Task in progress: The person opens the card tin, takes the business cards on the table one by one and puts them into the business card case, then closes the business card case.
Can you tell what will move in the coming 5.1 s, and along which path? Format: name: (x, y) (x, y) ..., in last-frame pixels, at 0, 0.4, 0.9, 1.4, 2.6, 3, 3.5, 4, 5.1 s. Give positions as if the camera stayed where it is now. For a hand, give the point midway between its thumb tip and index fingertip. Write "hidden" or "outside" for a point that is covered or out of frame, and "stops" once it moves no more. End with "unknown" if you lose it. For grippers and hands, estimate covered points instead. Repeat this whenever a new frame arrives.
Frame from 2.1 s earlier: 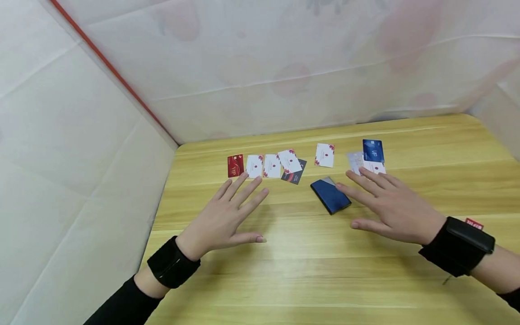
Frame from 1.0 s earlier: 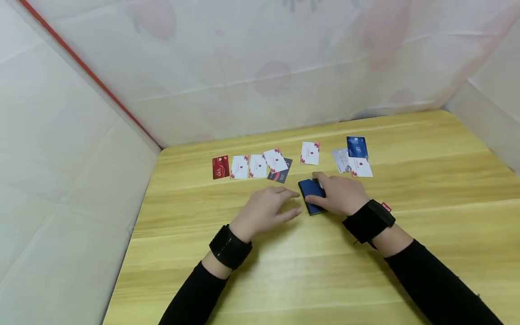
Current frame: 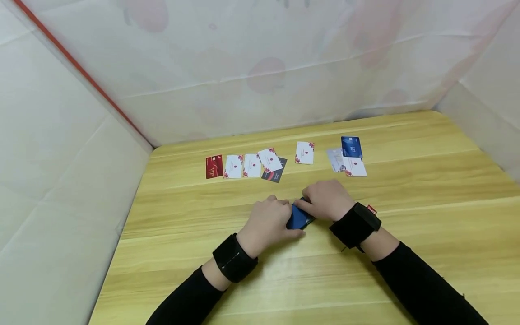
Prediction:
blue business card case: (299, 215) (300, 215) (300, 212) (299, 212) (287, 222) (288, 223) (285, 227) stops
white floral business card: (354, 167) (354, 167) (354, 167) (354, 167) (354, 167) (355, 161) (323, 180) (316, 188) (285, 216)
silver VIP card: (335, 160) (335, 160) (335, 160) (335, 160) (335, 160) (335, 160) (317, 167) (309, 173) (309, 173)
blue VIP card: (351, 147) (351, 147) (351, 147) (351, 147) (351, 147) (351, 147) (336, 152) (326, 155) (326, 155)
left hand: (300, 228) (296, 227) (296, 222) (293, 220) (284, 205) (287, 222) (280, 228) (280, 229) (279, 223)
right hand: (309, 206) (302, 206) (300, 210) (299, 208) (304, 214) (325, 178) (320, 186) (320, 189) (287, 209)

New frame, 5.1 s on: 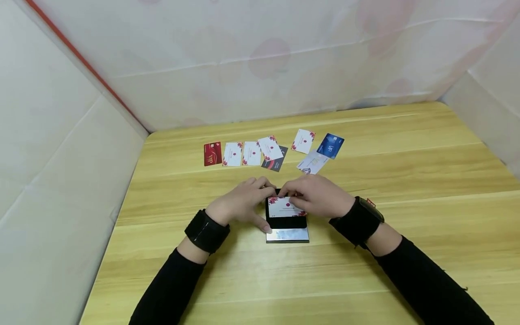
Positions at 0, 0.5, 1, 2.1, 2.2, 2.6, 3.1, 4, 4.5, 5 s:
white floral business card: (286, 207) (284, 211) hidden (283, 221) (283, 221) (283, 222) (287, 223) stops
silver VIP card: (313, 162) (313, 162) (313, 162) (313, 162) (313, 162) (313, 162) (313, 162) (304, 183) stops

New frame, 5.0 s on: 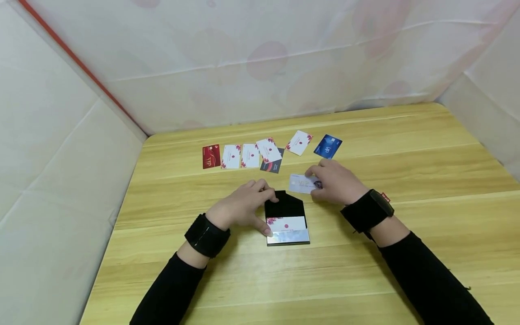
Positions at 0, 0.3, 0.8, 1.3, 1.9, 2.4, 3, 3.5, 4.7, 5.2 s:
silver VIP card: (306, 184) (304, 186) (305, 186) (303, 187) (300, 182) (294, 191) (286, 209) (285, 214) (283, 224) (283, 225)
right hand: (314, 186) (314, 187) (314, 187) (315, 191) (309, 179) (305, 187) (295, 203) (292, 206) (289, 222) (290, 223)

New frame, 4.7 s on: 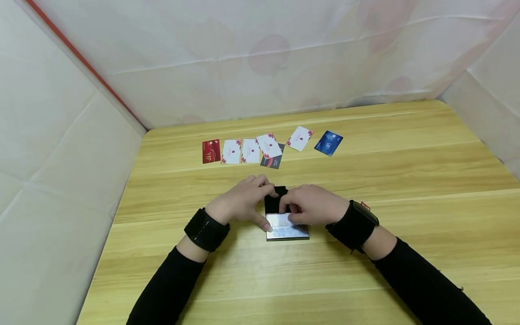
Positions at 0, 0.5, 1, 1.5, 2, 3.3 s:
dark gray card with red stripe: (272, 160) (272, 160) (272, 160) (272, 160) (272, 160) (299, 176)
right hand: (289, 218) (290, 220) (291, 222) (288, 222) (285, 180) (307, 181)

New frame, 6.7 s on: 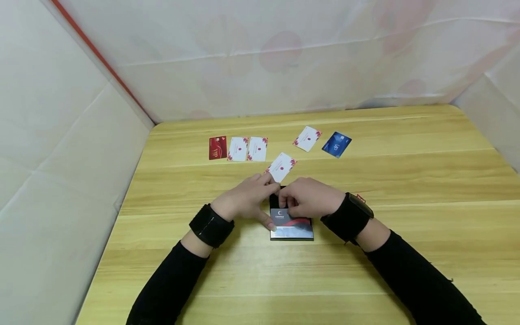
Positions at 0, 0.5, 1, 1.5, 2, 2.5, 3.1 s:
white floral business card: (281, 167) (281, 167) (281, 167) (281, 167) (281, 167) (282, 166) (298, 171)
right hand: (290, 212) (289, 219) (288, 220) (286, 221) (286, 213) (288, 183) (304, 182)

